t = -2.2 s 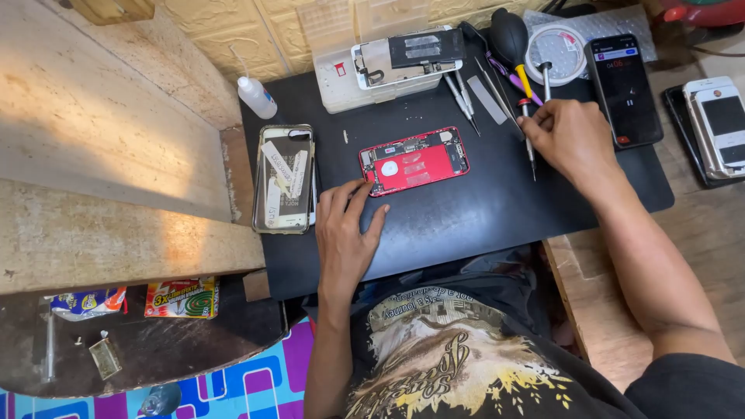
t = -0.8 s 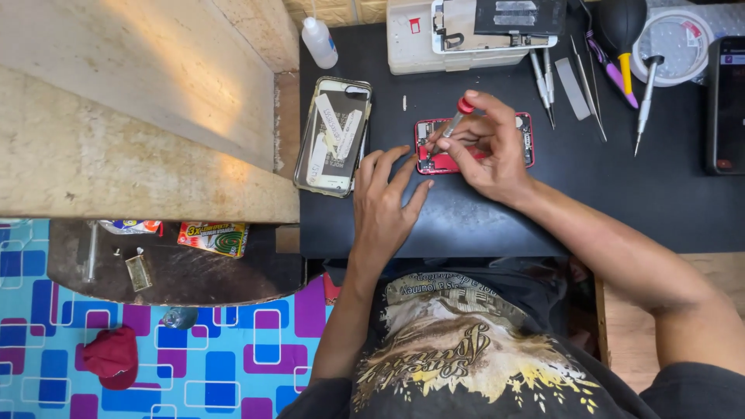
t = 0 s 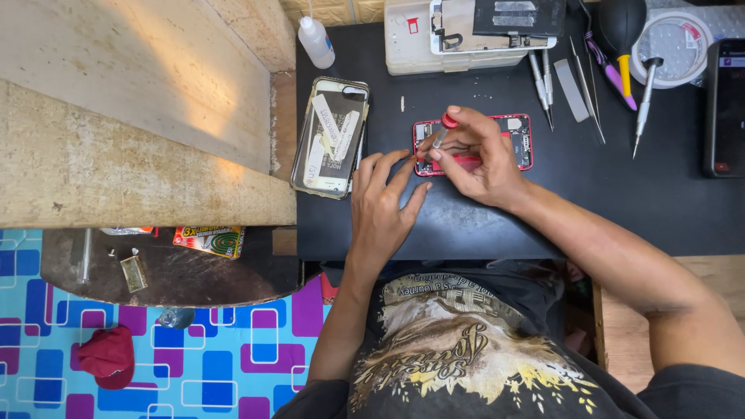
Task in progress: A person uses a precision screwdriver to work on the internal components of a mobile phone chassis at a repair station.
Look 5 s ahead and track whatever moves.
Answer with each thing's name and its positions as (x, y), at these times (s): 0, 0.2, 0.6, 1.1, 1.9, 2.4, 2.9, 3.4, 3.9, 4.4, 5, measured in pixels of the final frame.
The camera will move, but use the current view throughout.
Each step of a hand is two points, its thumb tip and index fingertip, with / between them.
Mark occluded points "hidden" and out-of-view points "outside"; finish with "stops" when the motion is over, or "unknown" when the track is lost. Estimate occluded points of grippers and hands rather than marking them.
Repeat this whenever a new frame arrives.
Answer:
red-capped silver precision screwdriver: (439, 137) (433, 149) (433, 147) (436, 139) (444, 132) (455, 127) (466, 114) stops
left hand: (429, 183)/(417, 161) (428, 184)/(417, 161) (427, 186)/(416, 163) (428, 186)/(417, 163) (431, 188)/(419, 164) (425, 173)/(426, 168) (412, 132)/(413, 127) (404, 108)/(408, 101) (409, 114)/(413, 104) (397, 114)/(408, 93) (403, 118)/(415, 98)
right hand: (432, 151)/(447, 107) (426, 161)/(435, 123) (433, 157)/(435, 123) (435, 156)/(445, 108) (436, 154)/(457, 99) (445, 142)/(483, 80) (447, 132)/(495, 72) (450, 126)/(500, 69) (449, 126)/(497, 68) stops

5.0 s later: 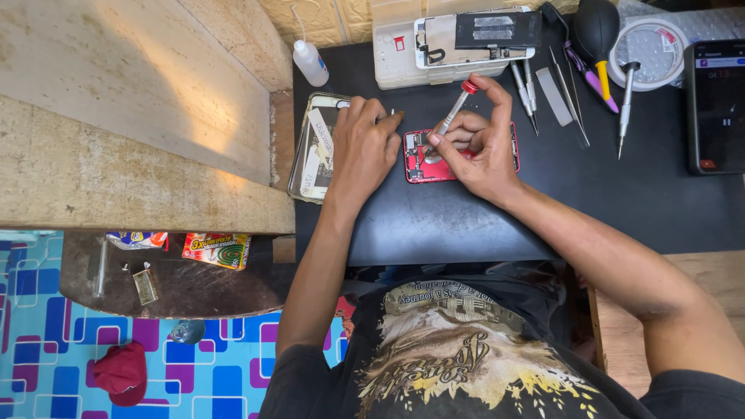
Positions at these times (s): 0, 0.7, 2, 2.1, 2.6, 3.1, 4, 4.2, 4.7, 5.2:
red-capped silver precision screwdriver: (448, 120) (447, 121) (457, 112) (456, 113) (463, 142) (459, 162) stops
left hand: (392, 130)/(402, 110) (393, 132)/(403, 121) (420, 139)/(418, 136) (418, 136)/(417, 135) (424, 150)/(425, 147) (417, 187)/(406, 158) stops
right hand: (432, 137)/(470, 82) (431, 139)/(469, 82) (442, 115)/(492, 90) (444, 116)/(478, 91) (463, 143)/(457, 133) (450, 166)/(449, 158) stops

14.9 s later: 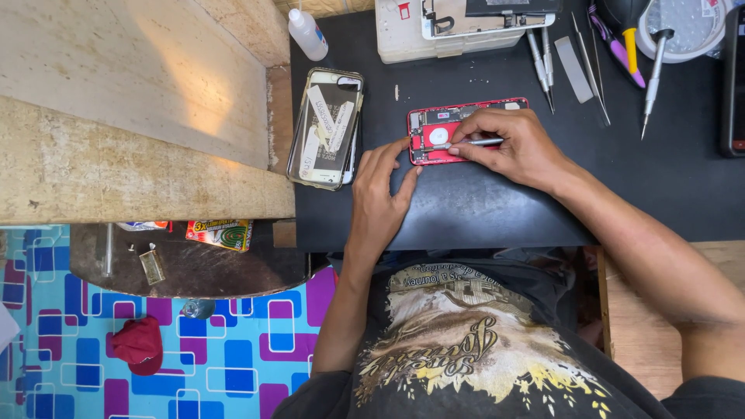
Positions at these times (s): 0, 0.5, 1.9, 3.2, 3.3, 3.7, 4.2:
red-capped silver precision screwdriver: (466, 143) (465, 144) (466, 145) (490, 123) (487, 127) (466, 137) (437, 144)
right hand: (452, 147)/(452, 142) (452, 148)/(453, 143) (453, 148)/(454, 143) (490, 121)/(492, 116) (487, 126)/(487, 119) (468, 140)/(455, 120) (427, 163)/(420, 152)

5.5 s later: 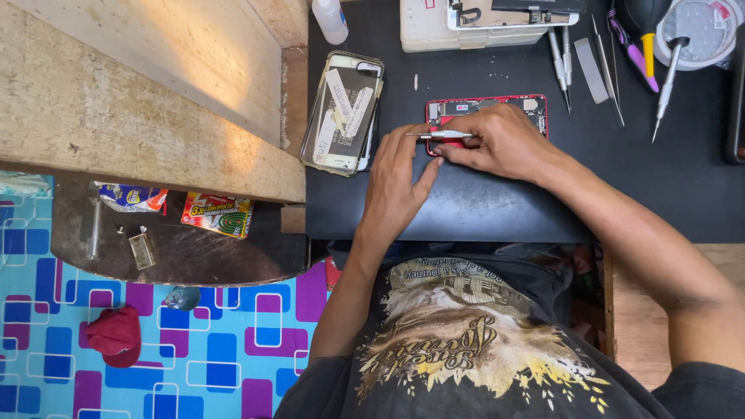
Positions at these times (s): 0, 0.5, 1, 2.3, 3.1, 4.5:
red-capped silver precision screwdriver: (454, 135) (457, 135) (469, 119) (492, 128) (484, 133) (486, 142)
left hand: (439, 157)/(429, 128) (438, 158)/(430, 129) (439, 157)/(429, 126) (431, 157)/(428, 131) (436, 158)/(427, 130) (426, 146)/(429, 138)
right hand: (445, 152)/(439, 138) (449, 149)/(443, 134) (459, 134)/(456, 120) (483, 131)/(475, 124) (476, 138)/(471, 131) (471, 145)/(463, 139)

